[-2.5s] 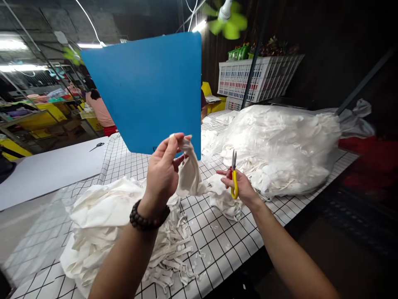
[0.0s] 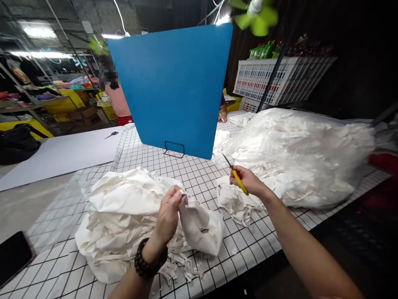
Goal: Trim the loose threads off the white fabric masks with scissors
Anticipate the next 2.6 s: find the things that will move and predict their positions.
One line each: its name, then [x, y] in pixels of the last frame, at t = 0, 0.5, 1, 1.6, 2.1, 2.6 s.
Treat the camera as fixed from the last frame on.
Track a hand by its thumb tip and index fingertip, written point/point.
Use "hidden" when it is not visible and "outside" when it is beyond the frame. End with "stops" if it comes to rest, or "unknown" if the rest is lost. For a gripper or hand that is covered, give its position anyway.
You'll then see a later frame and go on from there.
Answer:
red and yellow scissors: [236, 175] [195, 202] [201, 223] [231, 199] [220, 179] [230, 191]
white fabric mask: [201, 227] [190, 243] [186, 247] [213, 245] [218, 248] [213, 235]
right hand: [226, 183]/[228, 179] [194, 214]/[193, 202] [203, 230]/[202, 220] [222, 215]/[225, 202] [222, 190]/[220, 180] [219, 203]/[224, 198]

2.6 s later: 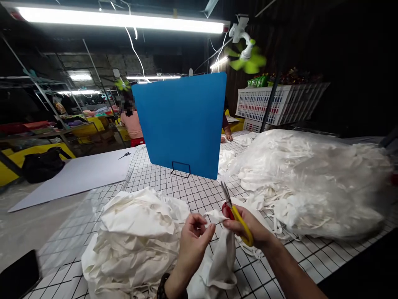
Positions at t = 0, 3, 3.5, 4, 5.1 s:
red and yellow scissors: [234, 213] hidden hidden [235, 250] [232, 266]
white fabric mask: [218, 262] hidden hidden [214, 278] outside

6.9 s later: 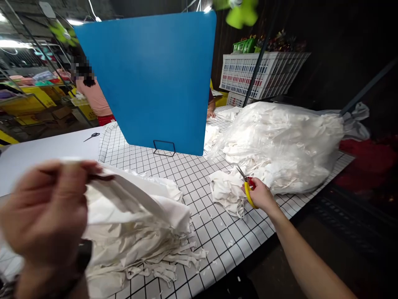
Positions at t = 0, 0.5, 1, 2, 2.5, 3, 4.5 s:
red and yellow scissors: [247, 186] [234, 172] [248, 173] [223, 208] [229, 225] [227, 226] [246, 208]
white fabric mask: [182, 233] [129, 200] hidden hidden hidden hidden hidden
white fabric mask: [227, 191] [227, 191] [237, 194] [208, 204] [204, 202] [203, 202] [212, 212]
right hand: [241, 187]/[244, 183] [233, 176]/[233, 170] [241, 176]/[243, 172] [212, 216]/[216, 208] [225, 233]/[232, 223] [223, 233]/[230, 225] [234, 213]/[241, 213]

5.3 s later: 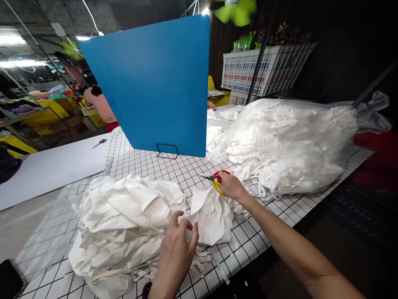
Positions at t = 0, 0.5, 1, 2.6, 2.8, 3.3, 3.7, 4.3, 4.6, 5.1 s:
red and yellow scissors: [216, 182] [211, 196] [203, 242] [225, 141] [195, 174] [225, 201] [233, 212] [225, 224] [225, 226] [227, 230]
white fabric mask: [210, 214] [210, 224] [204, 212] [225, 197] [214, 202] [210, 221] [213, 222] [204, 213] stops
left hand: [197, 226]/[195, 231] [207, 191]/[205, 208] unknown
right hand: [220, 182]/[217, 180] [211, 193]/[212, 196] [211, 232]/[210, 237] [208, 153]/[211, 147] [190, 182]/[190, 172] [210, 211]/[217, 205] [218, 223]/[227, 213] [220, 233]/[229, 222] [217, 239]/[228, 225] [222, 235]/[234, 231]

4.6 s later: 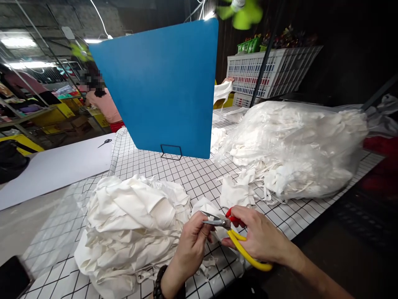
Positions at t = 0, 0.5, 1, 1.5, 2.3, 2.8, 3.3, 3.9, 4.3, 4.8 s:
red and yellow scissors: [232, 230] [235, 233] [235, 235] [254, 215] [219, 222] [242, 195] [283, 167] [310, 178] [298, 240] [270, 228]
white fabric mask: [210, 216] [210, 216] [210, 216] [213, 220] [149, 202] hidden hidden hidden hidden hidden
white fabric mask: [236, 193] [236, 193] [236, 193] [236, 193] [242, 205] [233, 212] [227, 207] [249, 216] [235, 216] [240, 216]
left hand: [211, 222]/[216, 233] [213, 224]/[219, 234] [213, 227]/[219, 238] [185, 208]/[193, 211] [201, 219]/[197, 236] [224, 217]/[213, 215] [197, 208]/[197, 210] [233, 196]/[230, 198] [236, 206]/[237, 207] [229, 214]/[233, 216]
right hand: [225, 243]/[235, 229] [229, 238]/[241, 235] [230, 241]/[239, 234] [243, 219]/[252, 219] [221, 226]/[220, 224] [241, 198]/[238, 188] [261, 168]/[269, 170] [277, 178]/[289, 179] [266, 239]/[278, 238] [255, 225]/[257, 219]

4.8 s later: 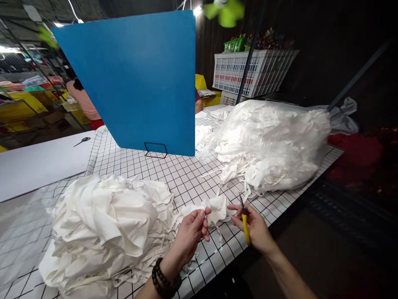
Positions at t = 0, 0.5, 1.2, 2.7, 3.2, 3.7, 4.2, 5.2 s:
red and yellow scissors: [244, 220] [213, 204] [217, 227] [216, 231] [241, 205] [235, 199] [238, 201] [216, 223]
white fabric mask: [210, 211] [200, 218] [198, 225] [199, 223] [210, 227] [202, 217] [199, 215] [185, 214]
left hand: [206, 210]/[211, 212] [197, 215]/[201, 221] [194, 215]/[199, 227] [197, 222]/[200, 232] [190, 213]/[194, 221] [170, 196]/[174, 198] [187, 180]/[186, 189] [205, 216]/[210, 225]
right hand: [231, 219]/[234, 213] [206, 206]/[209, 200] [209, 240]/[219, 224] [206, 239]/[218, 233] [231, 209]/[234, 205] [228, 202]/[230, 199] [231, 201]/[233, 197] [203, 223]/[210, 217]

